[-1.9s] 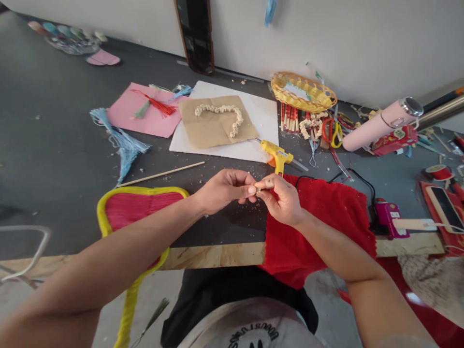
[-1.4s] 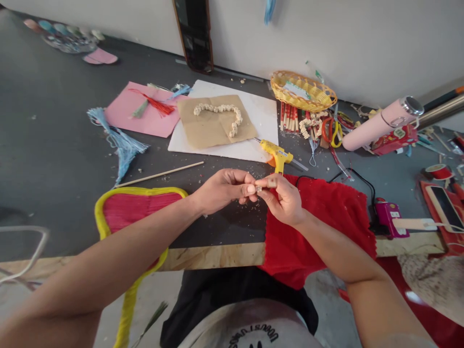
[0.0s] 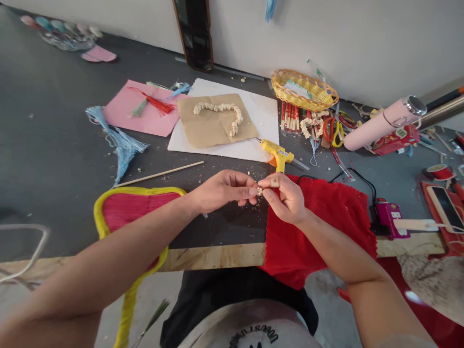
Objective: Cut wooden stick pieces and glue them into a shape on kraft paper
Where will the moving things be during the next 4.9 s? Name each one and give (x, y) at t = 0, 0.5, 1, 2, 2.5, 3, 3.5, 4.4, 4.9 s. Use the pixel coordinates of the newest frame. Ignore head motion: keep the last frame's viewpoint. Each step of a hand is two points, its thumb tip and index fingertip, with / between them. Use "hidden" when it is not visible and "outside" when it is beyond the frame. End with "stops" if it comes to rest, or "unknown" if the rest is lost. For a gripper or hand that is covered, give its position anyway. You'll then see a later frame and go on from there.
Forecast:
small cluster of wooden stick pieces: (260, 190) (260, 192) (258, 190) (258, 193) (259, 191) (258, 188) (251, 178) hidden hidden
left hand: (261, 193)/(258, 198) (261, 193)/(259, 197) (261, 191)/(256, 198) (262, 195)/(253, 199) (261, 194)/(255, 193) (260, 191)/(261, 194) (253, 178)/(256, 175) (192, 120)/(190, 115) (193, 119)/(190, 108)
right hand: (266, 191)/(260, 189) (269, 188)/(269, 196) (263, 195)/(259, 184) (256, 197)/(253, 189) (256, 196)/(257, 191) (255, 194)/(255, 184) (258, 191)/(256, 194) (250, 210)/(248, 210) (249, 207)/(245, 208)

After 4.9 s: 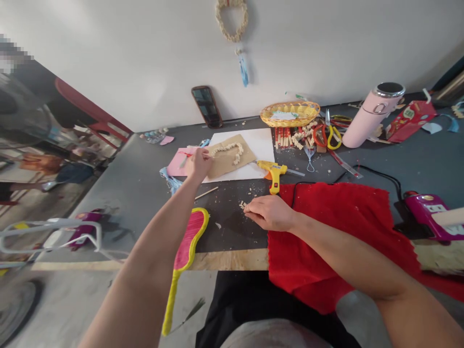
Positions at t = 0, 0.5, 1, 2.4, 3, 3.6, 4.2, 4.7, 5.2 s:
left hand: (211, 160)/(209, 153) (203, 162)/(204, 158) (211, 162)/(210, 160) (222, 176)/(223, 173) (209, 162)/(208, 160) (224, 167)/(225, 161) (230, 178)/(242, 173) (238, 182)/(245, 179) (232, 179)/(240, 178)
right hand: (245, 215)/(245, 216) (246, 215)/(246, 216) (246, 215)/(246, 216) (247, 214)/(246, 216) (247, 215)/(246, 217) (247, 214)/(246, 215) (249, 208)/(244, 209) (252, 208)/(243, 208) (252, 206)/(244, 205)

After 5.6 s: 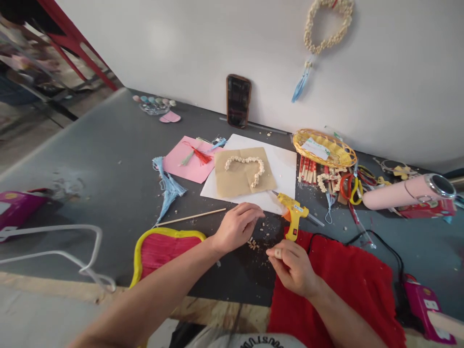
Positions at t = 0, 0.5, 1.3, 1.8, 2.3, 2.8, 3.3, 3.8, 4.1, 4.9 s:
left hand: (255, 217)/(266, 218) (256, 209)/(261, 207) (270, 280)/(284, 268) (229, 251)/(237, 245) (192, 254)/(199, 240) (201, 251)/(206, 241) (203, 251)/(214, 242) (205, 249)/(213, 248) (221, 248)/(213, 249) (211, 226)/(185, 238)
right hand: (273, 258)/(266, 258) (279, 258)/(272, 255) (254, 271)/(258, 266) (300, 246)/(292, 248) (310, 248)/(307, 249) (311, 253)/(309, 271) (299, 256)/(298, 273) (292, 262)/(291, 273) stops

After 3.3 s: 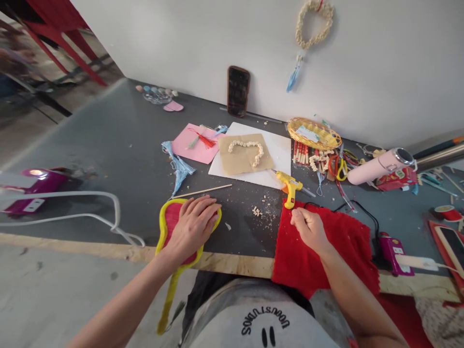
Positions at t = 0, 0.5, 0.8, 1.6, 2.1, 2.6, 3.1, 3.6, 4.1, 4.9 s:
pink hand fan with yellow rim and handle: (184, 237) (184, 237) (181, 237) (171, 230) (188, 211) stops
left hand: (214, 215)/(222, 209) (216, 213)/(222, 214) (230, 212)/(222, 215) (221, 193)/(199, 202) (237, 171)/(234, 167) (258, 162)/(253, 161) (258, 163)/(254, 161) (258, 163)/(254, 161) (258, 162)/(254, 160) (252, 165)/(254, 159)
right hand: (294, 212)/(294, 227) (289, 216)/(289, 227) (287, 218)/(290, 229) (286, 216)/(290, 226) (285, 202)/(283, 203) (275, 155)/(270, 153) (263, 156)/(262, 158) (265, 154)/(265, 155) (263, 153)/(263, 155) (277, 158)/(277, 159)

